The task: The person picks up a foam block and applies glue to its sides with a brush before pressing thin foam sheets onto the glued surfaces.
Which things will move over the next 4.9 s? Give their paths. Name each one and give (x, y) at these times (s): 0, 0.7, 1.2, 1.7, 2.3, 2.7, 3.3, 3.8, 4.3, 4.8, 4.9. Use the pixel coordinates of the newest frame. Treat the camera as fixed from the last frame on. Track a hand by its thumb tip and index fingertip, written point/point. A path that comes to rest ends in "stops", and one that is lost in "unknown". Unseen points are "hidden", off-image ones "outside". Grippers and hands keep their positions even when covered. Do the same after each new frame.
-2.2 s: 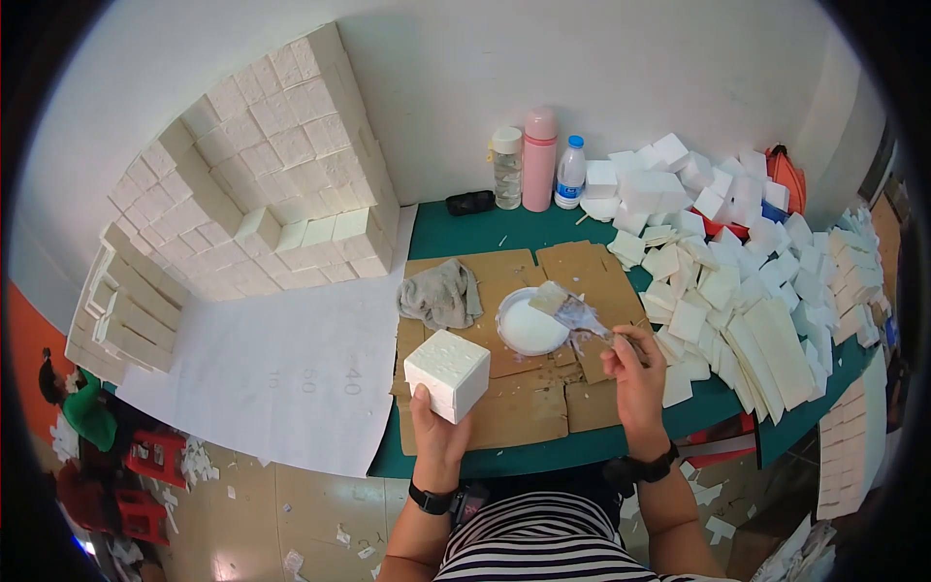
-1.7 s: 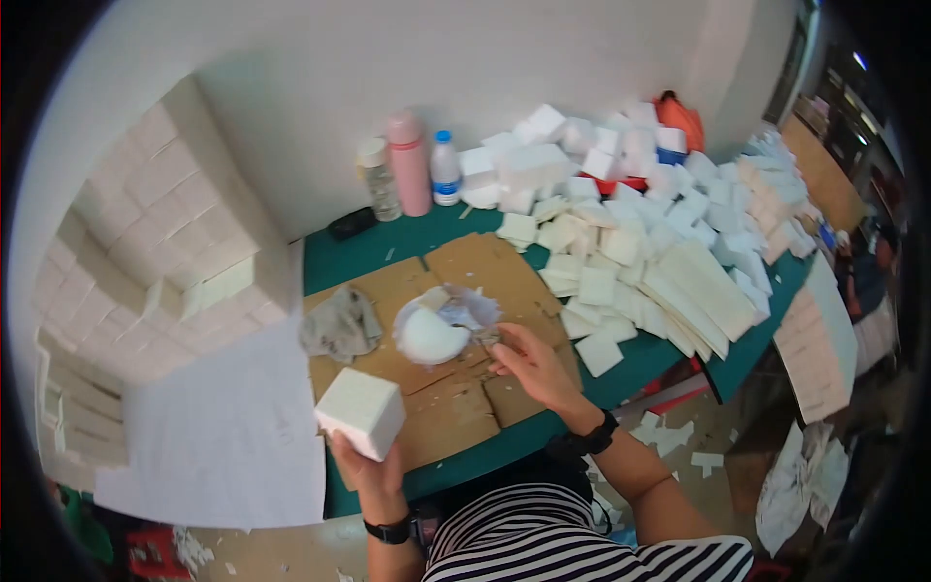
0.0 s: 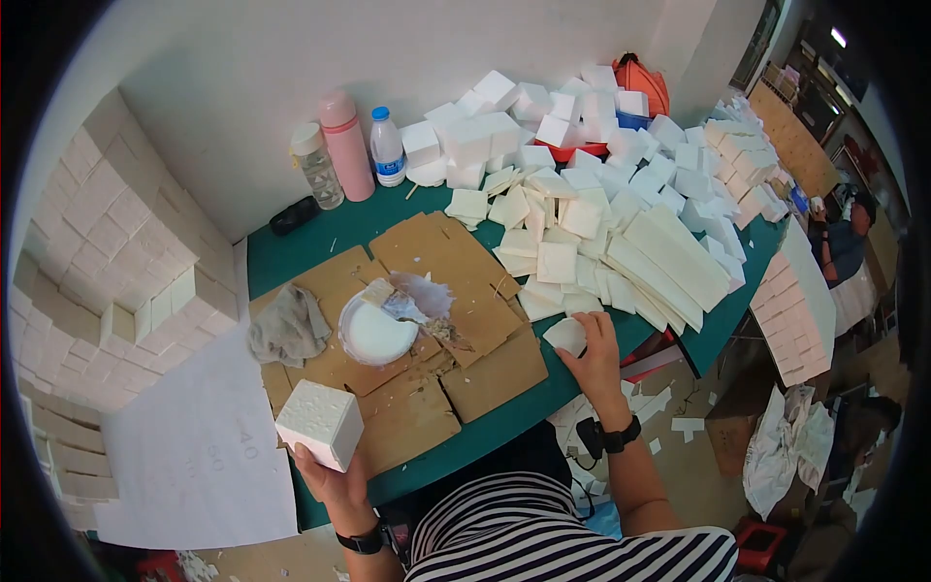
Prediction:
white foam block: hidden (318, 424) (318, 425) (321, 426) (321, 425) (356, 390) (351, 402) stops
thin square foam sheet: hidden hidden hidden hidden (613, 293) (494, 358) (370, 417) (370, 418) (375, 416) (363, 414) (366, 413)
right hand: (565, 350)/(579, 313) (571, 355)/(578, 333) (590, 325)/(594, 321) (602, 322)/(599, 315) (598, 325)/(616, 298) (511, 349)/(512, 332) (387, 404)/(403, 399) (386, 404)/(401, 399) (388, 401)/(409, 399) (382, 454)/(370, 412) (376, 467)/(356, 417)

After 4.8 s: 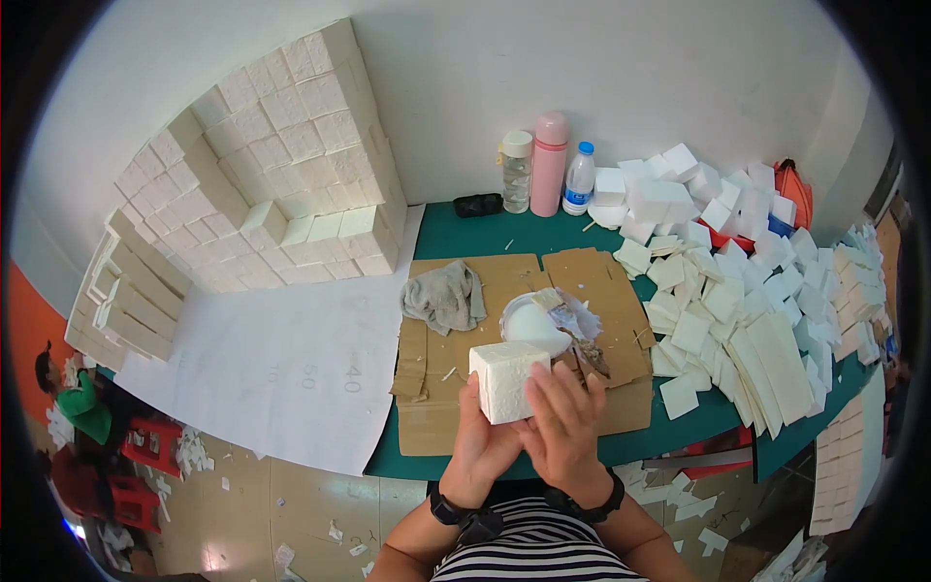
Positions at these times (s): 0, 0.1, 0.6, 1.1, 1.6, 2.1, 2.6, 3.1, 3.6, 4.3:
white foam block: (509, 378) (512, 378) (503, 376) (501, 378) (494, 374) (472, 373) (472, 378) (468, 383) (493, 395) (502, 407)
thin square foam sheet: (679, 396) (679, 396) (679, 396) (679, 396) (679, 396) (678, 392) (672, 397) (688, 400) (685, 387) (628, 381)
left hand: (469, 371)/(515, 356) (470, 373)/(517, 359) (461, 375)/(510, 359) (462, 377)/(503, 360) (458, 376)/(506, 360) (435, 372)/(465, 349) (435, 376)/(462, 353) (433, 384)/(456, 358) (477, 403)/(472, 358) (513, 435)/(469, 364)
right hand: (523, 426)/(535, 386) (507, 436)/(517, 387) (488, 442)/(499, 384) (487, 440)/(501, 378) (497, 452)/(510, 393) (667, 398)/(688, 381) (672, 414)/(692, 394) (683, 408)/(689, 395) (690, 405)/(692, 382) (645, 384)/(662, 352)

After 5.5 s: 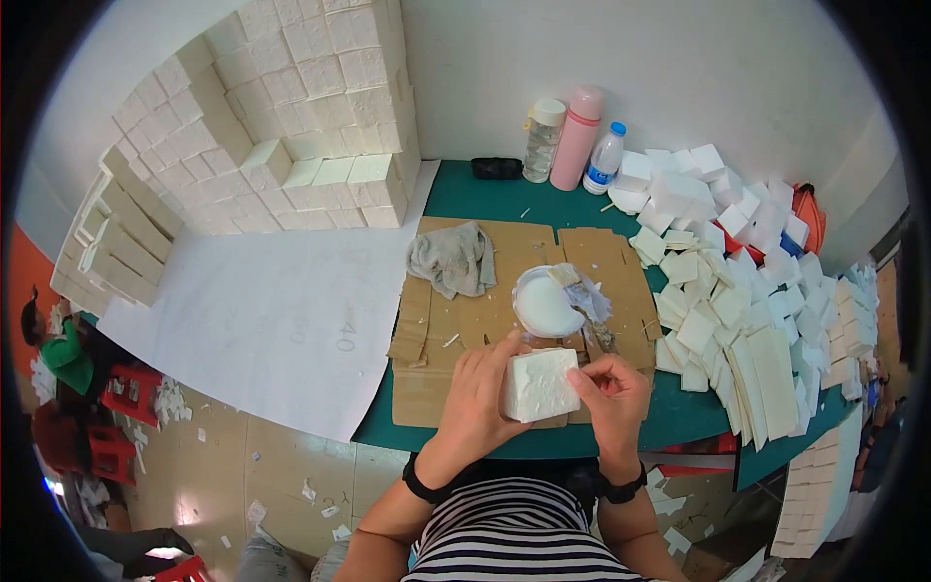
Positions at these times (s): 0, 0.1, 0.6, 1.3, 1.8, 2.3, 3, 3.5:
thin square foam sheet: (545, 384) (546, 383) (545, 387) (545, 388) (551, 379) (547, 378) (545, 381) (557, 367)
left hand: (527, 412)/(517, 335) (528, 413)/(518, 335) (530, 417)/(543, 364) (542, 414)/(535, 365) (538, 405)/(530, 352) (542, 414)/(533, 358) (539, 409)/(535, 365) (548, 422)/(533, 341)
right hand: (571, 375)/(580, 379) (572, 372)/(579, 377) (570, 377)/(583, 379) (540, 420)/(557, 367) (523, 445)/(527, 397) (563, 416)/(570, 370) (557, 411)/(556, 393) (565, 392)/(566, 375)

